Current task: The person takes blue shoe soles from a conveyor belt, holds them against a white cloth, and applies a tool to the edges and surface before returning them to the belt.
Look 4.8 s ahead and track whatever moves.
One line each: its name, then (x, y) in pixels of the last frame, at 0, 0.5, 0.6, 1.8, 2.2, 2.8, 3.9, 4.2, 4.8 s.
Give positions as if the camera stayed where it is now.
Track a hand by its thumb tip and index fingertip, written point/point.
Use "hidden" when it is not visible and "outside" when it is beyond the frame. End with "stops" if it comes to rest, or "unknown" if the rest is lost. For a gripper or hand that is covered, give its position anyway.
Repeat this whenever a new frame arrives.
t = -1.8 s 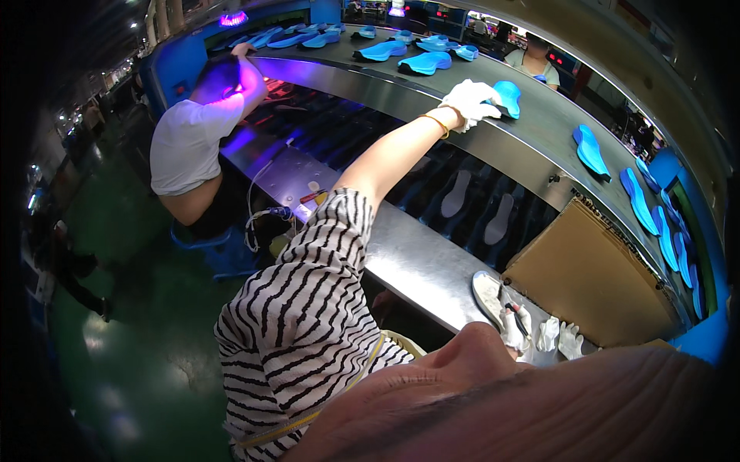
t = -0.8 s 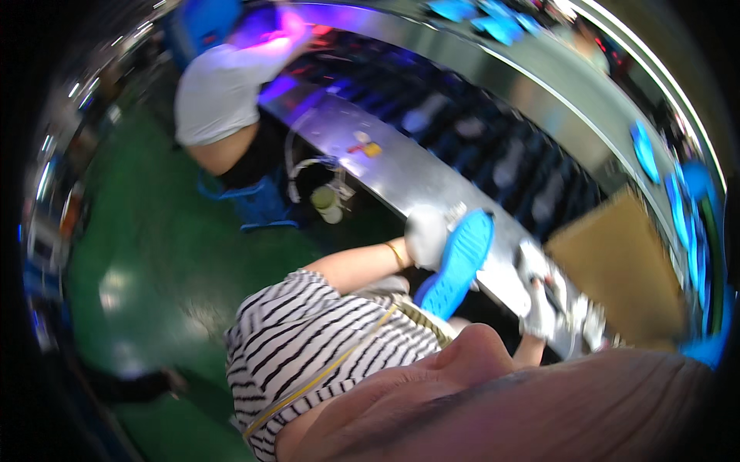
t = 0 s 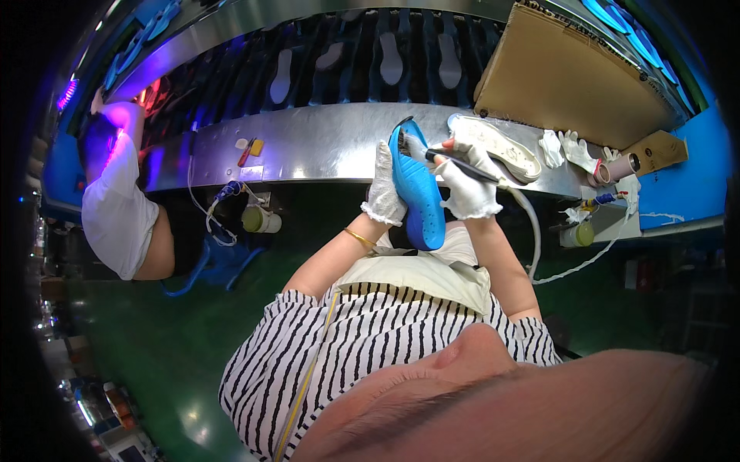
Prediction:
blue shoe sole: (417, 187) (417, 187) (416, 189) (398, 126) (413, 123) (428, 141) (420, 174) (429, 180) (409, 151)
black glue brush with hose: (458, 164) (448, 187) (445, 197) (457, 197) (459, 193) (460, 185) (488, 167) (470, 187) (452, 204)
left hand: (378, 142)/(416, 136) (377, 136)/(421, 143) (379, 135)/(423, 143) (347, 126)/(421, 109) (373, 128)/(426, 115) (433, 110)/(437, 125) (402, 144)/(436, 145) (406, 142)/(439, 145) (375, 123)/(420, 124)
right hand: (436, 163)/(445, 147) (436, 190)/(440, 175) (432, 199)/(435, 183) (445, 198)/(449, 189) (443, 202)/(443, 194) (446, 196)/(448, 190) (473, 168)/(477, 159) (456, 185)/(461, 171) (434, 207)/(434, 190)

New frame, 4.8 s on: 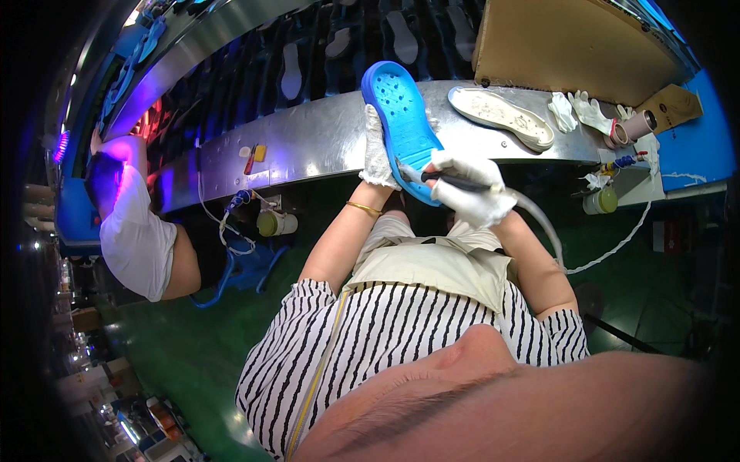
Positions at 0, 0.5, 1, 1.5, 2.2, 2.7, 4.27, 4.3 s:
blue shoe sole: (405, 132) (415, 103) (404, 86) (406, 80) (443, 111) (447, 124) outside outside
black glue brush with hose: (456, 181) (459, 173) (464, 158) (458, 177) (459, 160) (481, 146) (572, 140) (571, 138)
left hand: (363, 108)/(413, 101) (366, 114)/(426, 102) (365, 102)/(411, 81) (355, 86)/(406, 80) (412, 81)/(437, 101) (431, 94)/(458, 115) outside outside
right hand: (436, 187)/(433, 169) (443, 172)/(445, 158) (444, 168)/(442, 158) (443, 188)/(440, 176) (452, 174)/(446, 164) (469, 163)/(466, 152) (557, 140)/(565, 130) (552, 138)/(561, 128)

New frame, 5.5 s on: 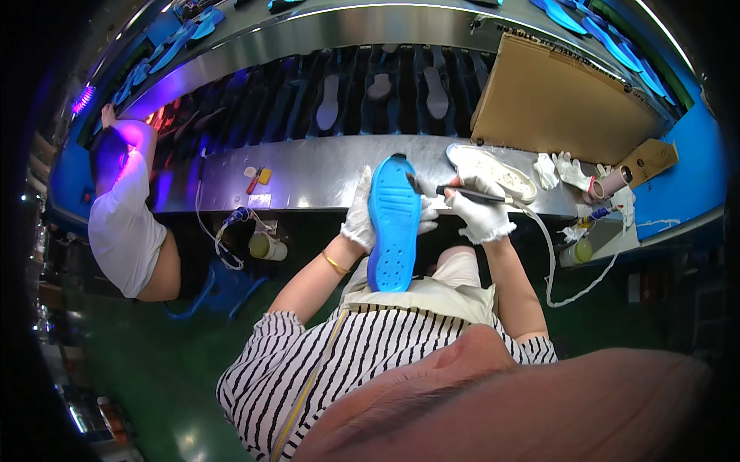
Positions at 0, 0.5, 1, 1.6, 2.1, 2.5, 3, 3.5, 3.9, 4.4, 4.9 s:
blue shoe sole: (393, 224) (418, 215) (407, 215) (413, 189) (388, 157) (413, 153) (427, 172) (425, 171) (380, 144) (431, 208) (418, 186)
black glue brush with hose: (465, 193) (455, 195) (437, 231) (462, 219) (450, 222) (450, 219) (454, 216) (467, 203) (478, 192) (470, 191) (458, 212)
left hand: (363, 168)/(420, 180) (381, 170)/(422, 168) (375, 164)/(422, 173) (380, 176)/(434, 182) (341, 156)/(412, 138) (375, 151)/(430, 147) (433, 140)/(438, 153) (436, 137)/(439, 153) (352, 117)/(401, 122) (412, 171)/(447, 179) (392, 155)/(430, 157)
right hand: (451, 197)/(455, 188) (440, 197)/(446, 182) (426, 233)/(430, 219) (447, 220)/(450, 216) (435, 223)/(438, 217) (437, 227)/(436, 219) (440, 225)/(443, 219) (457, 212)/(459, 205) (468, 198)/(473, 186) (455, 195)/(459, 182) (441, 216)/(443, 200)

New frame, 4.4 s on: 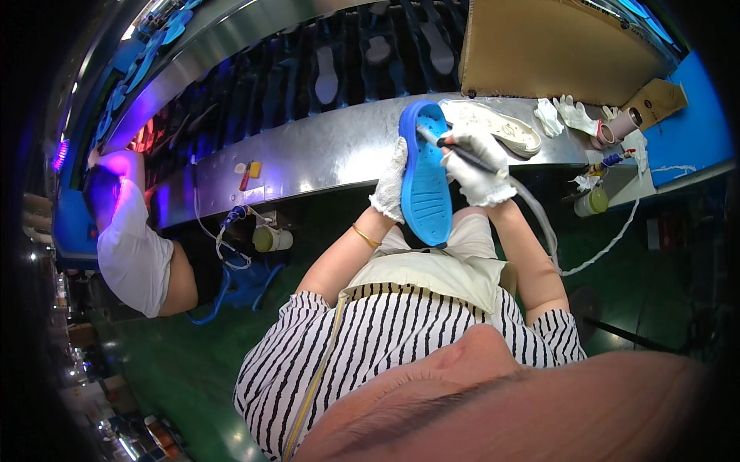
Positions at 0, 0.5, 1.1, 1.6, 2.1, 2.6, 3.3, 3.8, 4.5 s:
blue shoe sole: (424, 174) (409, 152) (411, 125) (392, 102) (395, 97) (415, 101) (449, 133) (450, 129) (426, 121)
black glue brush with hose: (462, 151) (453, 177) (471, 154) (441, 188) (457, 163) (460, 177) (469, 160) (490, 126) (479, 165)
left hand: (397, 139)/(438, 140) (373, 125)/(417, 119) (362, 127)/(418, 112) (350, 116)/(405, 94) (348, 100)/(408, 85) (370, 87)/(418, 95) (433, 96)/(455, 118) (415, 99)/(457, 116) (385, 100)/(432, 106)
right hand: (447, 158)/(449, 144) (435, 183)/(434, 165) (454, 158)/(456, 148) (429, 188)/(429, 177) (442, 174)/(440, 164) (447, 192)/(445, 181) (463, 176)/(459, 168) (480, 132)/(480, 124) (477, 165)/(474, 159)

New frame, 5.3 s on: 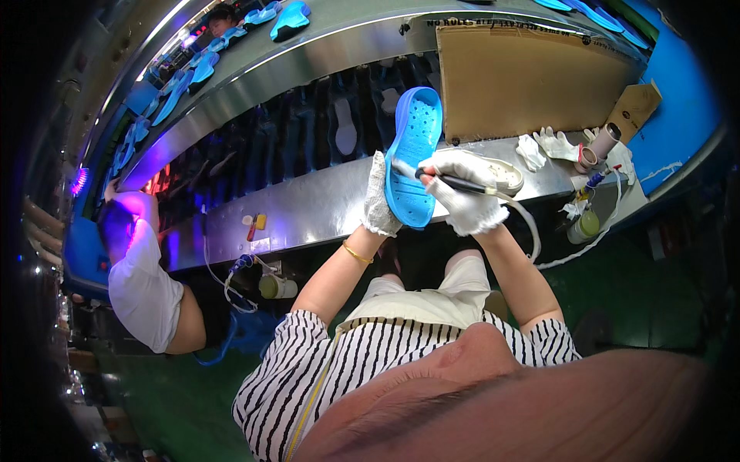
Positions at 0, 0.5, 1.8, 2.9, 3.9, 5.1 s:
blue shoe sole: (413, 157) outside outside outside hidden hidden
blue shoe sole: (290, 20) (290, 20) (368, 250) (384, 234) (359, 186) (352, 178)
black glue brush with hose: (449, 180) (496, 176) (466, 196) (416, 230) (420, 224) (428, 220)
left hand: (375, 154)/(421, 154) (321, 7)/outside (326, 191)/(375, 190) (340, 191)/(389, 187) (324, 190)/(383, 168) (311, 193)/(379, 161)
right hand: (431, 181)/(434, 172) (490, 177)/(497, 168) (454, 200)/(457, 189) (402, 238)/(402, 224) (403, 232)/(403, 223) (413, 227)/(415, 220)

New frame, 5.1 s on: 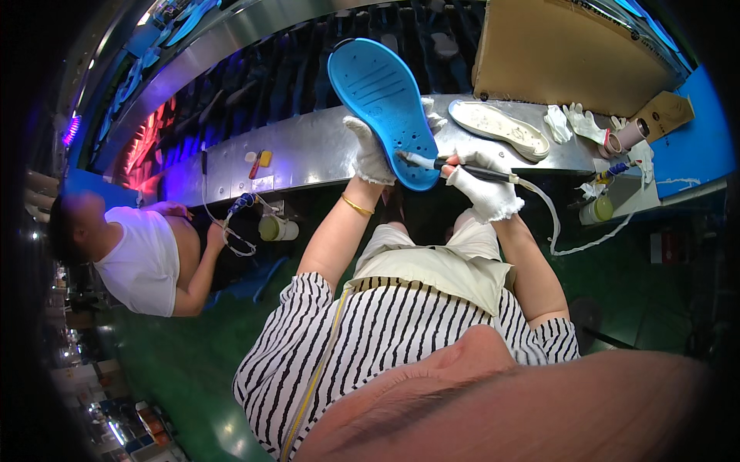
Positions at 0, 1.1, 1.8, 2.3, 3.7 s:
blue shoe sole: (386, 112) (430, 129) (410, 157) (437, 162) (411, 97)
black glue brush with hose: (462, 169) (472, 157) (486, 152) (480, 165) (453, 186)
left hand: (340, 123)/(416, 99) (438, 97)/(445, 110) (392, 126)/(427, 129) (401, 125)/(445, 126) (363, 112)/(419, 92)
right hand: (446, 173)/(449, 166) (463, 171)/(463, 162) (477, 155)/(479, 142) (466, 168)/(469, 146) (436, 191)/(435, 178)

